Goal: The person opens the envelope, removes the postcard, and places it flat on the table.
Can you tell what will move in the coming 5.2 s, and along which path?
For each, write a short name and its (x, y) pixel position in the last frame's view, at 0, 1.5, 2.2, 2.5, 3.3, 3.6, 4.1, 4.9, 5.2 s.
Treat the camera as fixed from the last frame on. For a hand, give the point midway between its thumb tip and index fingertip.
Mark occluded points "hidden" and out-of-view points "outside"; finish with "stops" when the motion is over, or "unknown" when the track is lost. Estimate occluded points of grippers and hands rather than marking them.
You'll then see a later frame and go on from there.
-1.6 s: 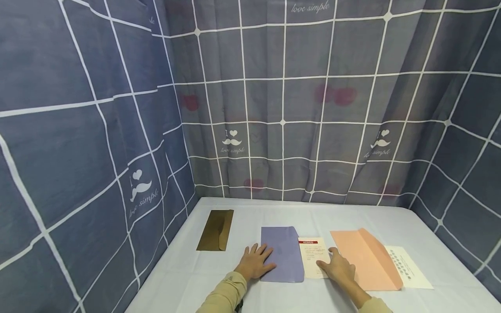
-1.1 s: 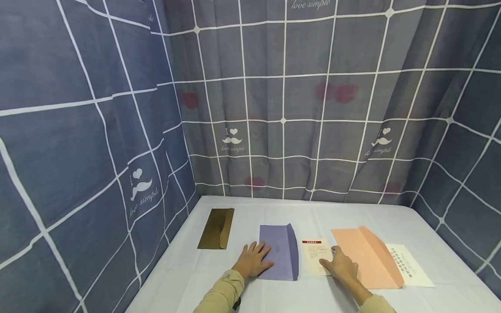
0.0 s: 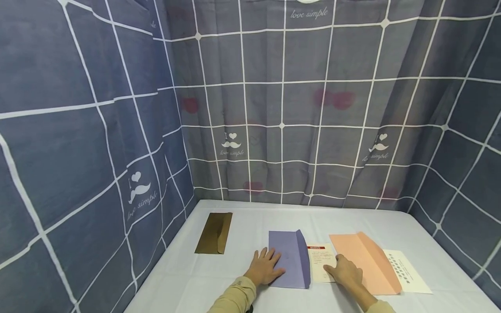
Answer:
dark gold envelope: (214, 233) (214, 233) (214, 233) (214, 233) (216, 235) (216, 236) (218, 239) (222, 244) (224, 246)
left hand: (281, 265) (277, 252) (237, 247) (232, 250) (234, 255) (236, 258) (239, 261) (247, 264) (248, 267)
right hand: (332, 267) (330, 252) (291, 243) (278, 249) (269, 256) (267, 260) (254, 271) (249, 272) (246, 270)

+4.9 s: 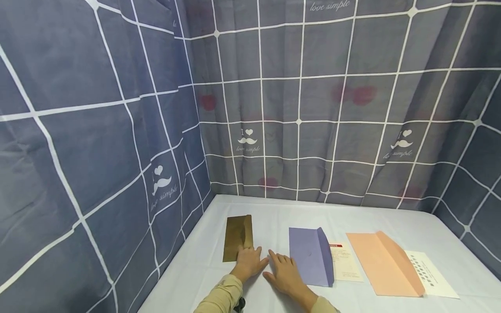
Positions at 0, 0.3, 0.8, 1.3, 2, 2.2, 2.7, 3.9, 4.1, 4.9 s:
dark gold envelope: (239, 238) (240, 240) (243, 245) (244, 248) (245, 252) (246, 253) (245, 254) stops
right hand: (265, 266) (262, 264) (263, 260) (263, 262) (261, 262) (260, 264) (253, 269) (245, 268) (246, 266) (247, 264)

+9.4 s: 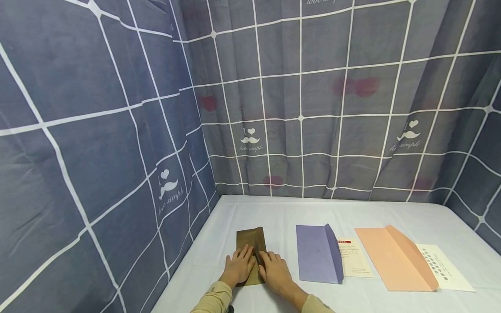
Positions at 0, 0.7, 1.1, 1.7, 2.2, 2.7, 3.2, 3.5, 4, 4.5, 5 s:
right hand: (258, 263) (268, 261) (271, 266) unknown

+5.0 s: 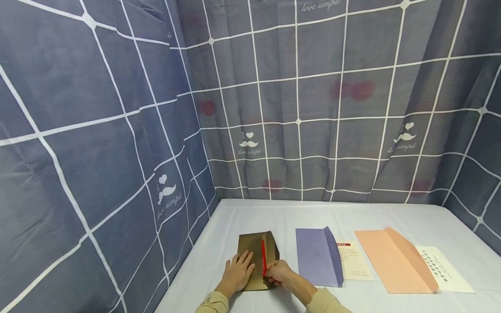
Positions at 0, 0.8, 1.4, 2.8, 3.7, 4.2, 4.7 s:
dark gold envelope: (256, 260) (256, 260) (257, 260) (256, 261) (253, 261) (249, 260) (243, 259)

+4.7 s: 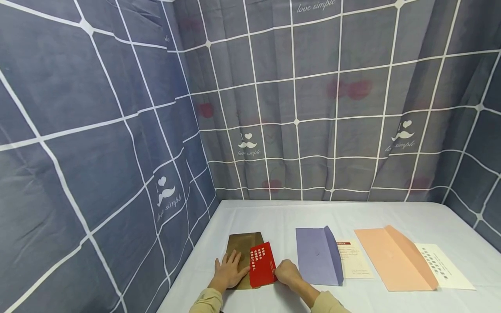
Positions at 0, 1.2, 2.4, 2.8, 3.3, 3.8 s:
dark gold envelope: (243, 260) (240, 260) hidden (231, 261) (231, 260) (237, 259)
red postcard: (262, 264) (265, 263) (268, 262) (269, 263) (272, 261) (274, 260)
right hand: (276, 276) (281, 276) (283, 276) (284, 276) (286, 275) (289, 275)

